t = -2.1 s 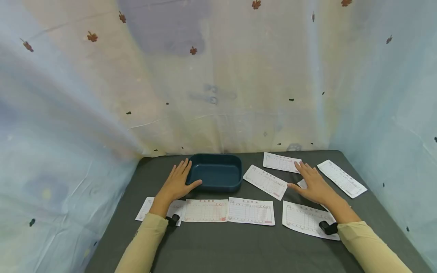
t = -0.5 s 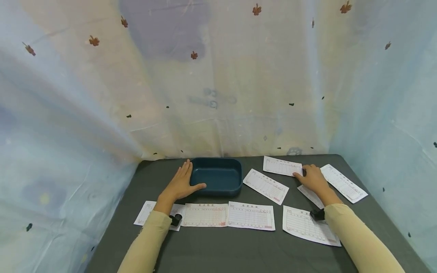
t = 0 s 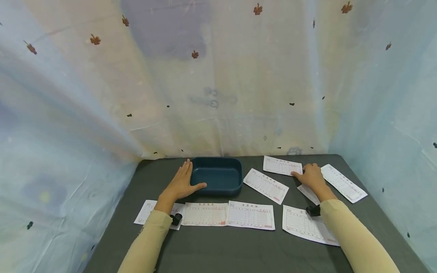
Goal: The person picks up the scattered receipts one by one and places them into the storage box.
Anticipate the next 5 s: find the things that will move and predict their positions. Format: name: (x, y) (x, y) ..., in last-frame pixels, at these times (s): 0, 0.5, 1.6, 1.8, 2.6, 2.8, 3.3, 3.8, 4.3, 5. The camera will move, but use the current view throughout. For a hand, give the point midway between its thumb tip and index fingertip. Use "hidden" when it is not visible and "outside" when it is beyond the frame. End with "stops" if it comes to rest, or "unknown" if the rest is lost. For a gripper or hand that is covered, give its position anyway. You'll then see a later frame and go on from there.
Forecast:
white paper receipt: (283, 166) (282, 168) (281, 168) (280, 166) (275, 157) (270, 157) (254, 160) (242, 164) (233, 168) (226, 170)
right hand: (298, 173) (296, 175) (299, 166) (299, 164) (292, 161) (287, 161) (271, 164) (257, 168) (248, 171) (240, 172)

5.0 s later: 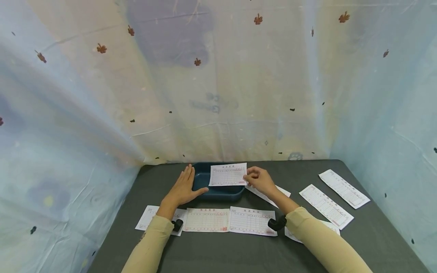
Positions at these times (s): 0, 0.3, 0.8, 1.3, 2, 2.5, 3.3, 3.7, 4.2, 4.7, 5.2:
white paper receipt: (228, 174) (225, 175) (222, 177) (221, 180) (217, 185) stops
white paper receipt: (264, 195) (264, 195) (264, 195) (264, 195) (264, 195) (264, 195) (264, 195) (264, 195) (272, 191) stops
right hand: (242, 176) (238, 177) (235, 178) (233, 180) (238, 175) (253, 177) (277, 190) (281, 195) (281, 198) (281, 198) (282, 194)

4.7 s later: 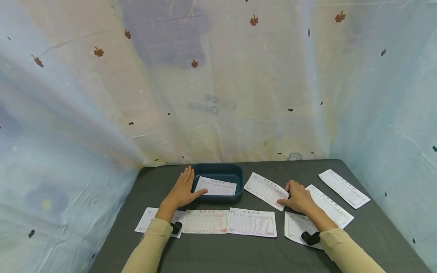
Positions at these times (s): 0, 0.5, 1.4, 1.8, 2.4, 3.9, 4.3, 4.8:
white paper receipt: (266, 190) (265, 193) (266, 187) (267, 180) (267, 170) (237, 174) (231, 175) (225, 178)
right hand: (280, 198) (281, 194) (283, 185) (284, 179) (286, 170) (255, 169) (248, 169) (240, 171)

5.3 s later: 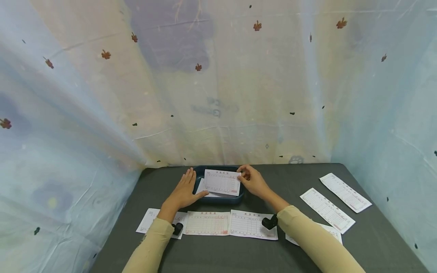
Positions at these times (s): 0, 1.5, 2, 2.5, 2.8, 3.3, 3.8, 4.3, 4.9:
right hand: (235, 176) (231, 180) (233, 178) (246, 178) (255, 179) (271, 182) (291, 187) (309, 194) (328, 203)

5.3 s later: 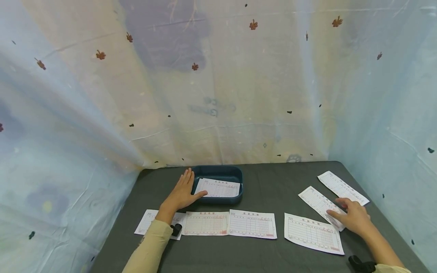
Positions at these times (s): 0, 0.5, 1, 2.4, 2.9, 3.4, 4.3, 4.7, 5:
white paper receipt: (324, 207) (324, 207) (324, 207) (303, 191) (288, 187) (275, 184) (254, 178) (247, 179) (242, 179)
right hand: (331, 206) (337, 215) (337, 216) (318, 194) (301, 189) (289, 185) (266, 177) (258, 176) (254, 176)

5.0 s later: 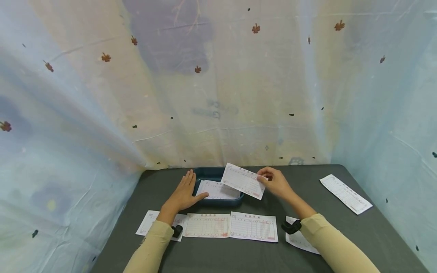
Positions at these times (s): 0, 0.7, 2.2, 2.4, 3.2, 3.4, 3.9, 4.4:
white paper receipt: (244, 180) (234, 180) (221, 185) (220, 186) (220, 190) stops
right hand: (255, 178) (244, 176) (229, 181) (228, 182) (235, 180) (241, 178) (258, 178) (275, 178)

